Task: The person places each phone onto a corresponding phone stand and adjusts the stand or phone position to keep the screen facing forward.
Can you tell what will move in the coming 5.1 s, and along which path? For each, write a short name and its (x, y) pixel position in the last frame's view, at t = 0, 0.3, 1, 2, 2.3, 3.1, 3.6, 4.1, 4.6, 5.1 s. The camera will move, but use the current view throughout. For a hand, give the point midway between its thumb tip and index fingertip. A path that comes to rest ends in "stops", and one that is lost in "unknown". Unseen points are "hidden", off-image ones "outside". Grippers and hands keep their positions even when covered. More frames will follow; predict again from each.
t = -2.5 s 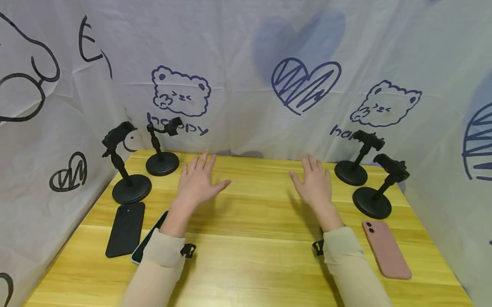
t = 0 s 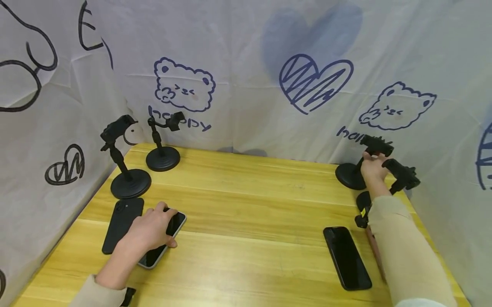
black phone stand: (361, 162) (352, 162) (318, 158) (275, 155) stops
left hand: (180, 225) (180, 225) (180, 225) (180, 225) (180, 225) (222, 165) (252, 137) (267, 137) stops
right hand: (359, 154) (351, 152) (316, 146) (272, 144) (269, 145) (271, 148) (271, 145) (272, 144) (272, 144) (279, 146)

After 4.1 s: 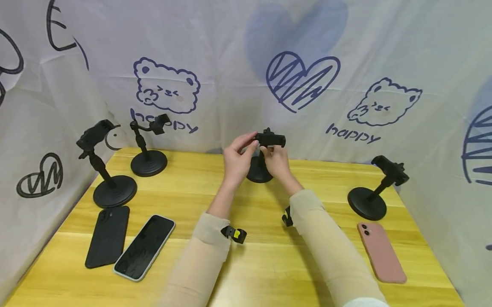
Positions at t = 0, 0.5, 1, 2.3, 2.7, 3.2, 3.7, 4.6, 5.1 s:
black phone with glossy screen: (338, 257) (338, 257) (338, 257) (338, 257) (339, 256) (335, 252) (319, 226) (285, 175) (274, 157)
right hand: (261, 144) (261, 144) (269, 146) (323, 230) (324, 235) (321, 233) (308, 211) (277, 172) (269, 154)

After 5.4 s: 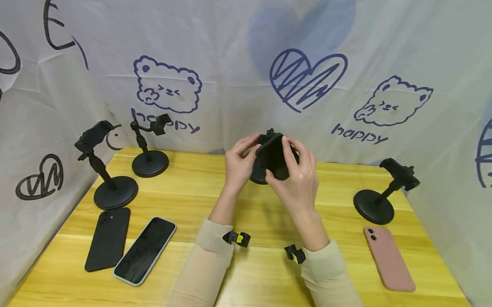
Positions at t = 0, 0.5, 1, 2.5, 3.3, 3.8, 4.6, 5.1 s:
black phone stand: (260, 165) (272, 141) stops
black phone with glossy screen: (276, 157) (276, 155) (277, 157) (267, 169) (266, 170) (270, 162) (284, 149) (285, 147)
left hand: (257, 141) (248, 133) (258, 144) (258, 157) (260, 156) stops
right hand: (272, 153) (273, 152) (271, 153) (274, 157) (273, 162) (279, 156) (294, 146) (292, 148)

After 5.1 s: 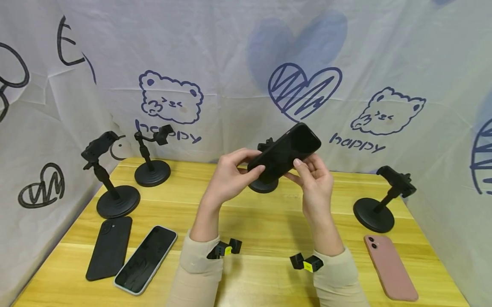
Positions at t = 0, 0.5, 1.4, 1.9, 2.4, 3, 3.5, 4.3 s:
black phone stand: (264, 185) (264, 185) (264, 185) (264, 164) stops
black phone with glossy screen: (284, 154) (285, 148) (289, 125) (298, 124) (296, 124) (289, 128) stops
left hand: (262, 163) (263, 156) (254, 146) (259, 150) stops
right hand: (290, 155) (282, 155) (285, 135) (292, 133) (292, 133) (286, 136) stops

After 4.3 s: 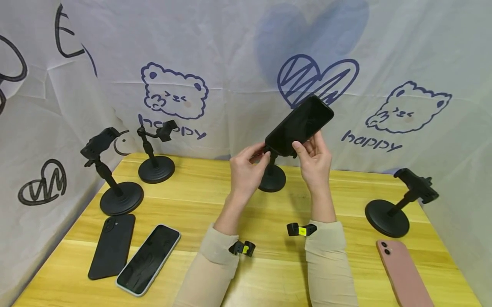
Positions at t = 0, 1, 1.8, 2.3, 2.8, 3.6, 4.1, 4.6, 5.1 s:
black phone with glossy screen: (299, 125) (297, 126) (289, 130) (286, 127) (286, 128) (286, 131) (285, 135) stops

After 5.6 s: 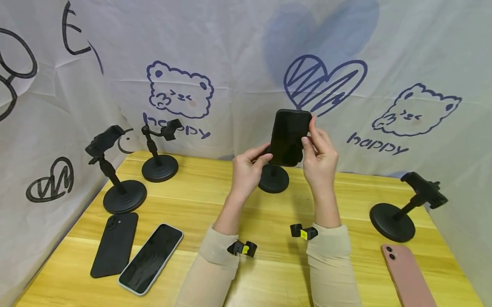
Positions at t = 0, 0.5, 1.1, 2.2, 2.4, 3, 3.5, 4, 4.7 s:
black phone with glossy screen: (290, 138) (289, 140) (288, 142) (289, 142) (289, 143) (288, 144) (287, 146) (287, 148) (286, 150)
right hand: (303, 129) (302, 131) (301, 135) (303, 129) (302, 131) (302, 132) (301, 135) stops

